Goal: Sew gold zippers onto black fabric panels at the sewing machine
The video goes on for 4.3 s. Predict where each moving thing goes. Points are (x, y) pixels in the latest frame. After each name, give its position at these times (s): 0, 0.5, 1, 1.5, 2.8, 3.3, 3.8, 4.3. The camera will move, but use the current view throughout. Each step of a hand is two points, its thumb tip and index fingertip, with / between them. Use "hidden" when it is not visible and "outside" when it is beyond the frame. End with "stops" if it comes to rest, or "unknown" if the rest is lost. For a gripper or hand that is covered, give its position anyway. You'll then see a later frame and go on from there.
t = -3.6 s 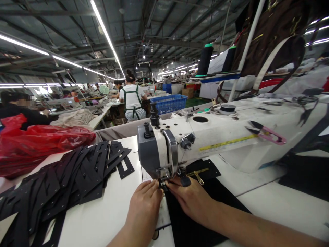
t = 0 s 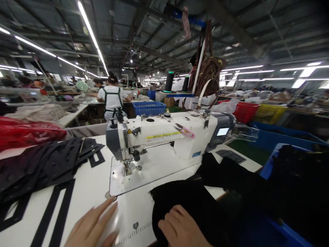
black fabric panel with gold zipper: (188, 206) (178, 223) (145, 215) (157, 220) (147, 208) (164, 214) (152, 217) (156, 209)
left hand: (115, 229)/(119, 206) (150, 198)/(153, 200) (84, 231)/(111, 213) (133, 231)/(134, 198) (135, 196)/(134, 217) (133, 201)/(141, 216) (130, 245)/(131, 187) (135, 235)/(132, 183)
right hand: (171, 225)/(163, 233) (186, 185)/(190, 190) outside (168, 198)/(172, 200) (162, 178)/(164, 182) (157, 173)/(164, 178) (141, 176)/(146, 179) (152, 171)/(156, 168)

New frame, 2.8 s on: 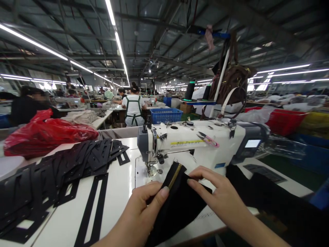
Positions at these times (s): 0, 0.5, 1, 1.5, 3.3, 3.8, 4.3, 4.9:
black fabric panel with gold zipper: (177, 202) (192, 212) (175, 217) (178, 211) (175, 207) (175, 207) (175, 201) (175, 193)
black slotted zipper frame strip: (94, 209) (94, 209) (94, 209) (94, 209) (108, 224) (118, 224) (154, 204) (159, 190)
left hand: (169, 189)/(167, 207) (165, 195)/(170, 210) (157, 237)/(155, 186) (161, 229)/(155, 183) outside/(111, 227) (107, 228)/(126, 212) (148, 194)/(155, 186) (148, 193)/(157, 183)
right hand: (189, 179)/(191, 184) (184, 174)/(189, 181) (163, 178)/(167, 181) (173, 174)/(177, 173) (159, 197)/(153, 184) (155, 202)/(149, 188) (163, 197)/(154, 183) (158, 195)/(152, 178)

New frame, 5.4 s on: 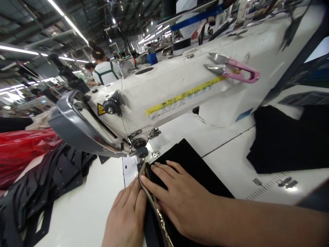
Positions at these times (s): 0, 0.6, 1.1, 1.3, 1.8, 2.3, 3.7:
black fabric panel with gold zipper: (182, 192) (183, 200) (175, 183) (173, 177) (173, 172) (173, 172) (172, 174)
black slotted zipper frame strip: (156, 209) (149, 222) (144, 201) (143, 195) (149, 186) (151, 184) (142, 189)
left hand: (141, 204)/(148, 185) (139, 202)/(149, 186) (136, 188)/(146, 177) (134, 184)/(144, 173) (135, 188)/(142, 173) unknown
right hand: (155, 200)/(142, 178) (165, 197)/(143, 182) (161, 188)/(141, 173) (159, 182)/(142, 168) (150, 183)/(137, 164) (151, 185)/(144, 161) (159, 184)/(138, 172)

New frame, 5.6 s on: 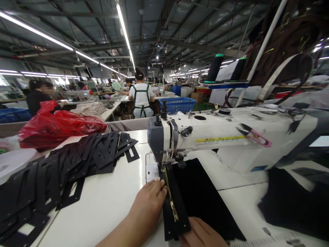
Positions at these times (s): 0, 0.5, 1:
black fabric panel with gold zipper: (198, 200) (198, 196) (196, 184)
black slotted zipper frame strip: (172, 200) (173, 199) (171, 185)
left hand: (161, 194)/(169, 189) (165, 191)/(169, 187) (163, 184)/(168, 181)

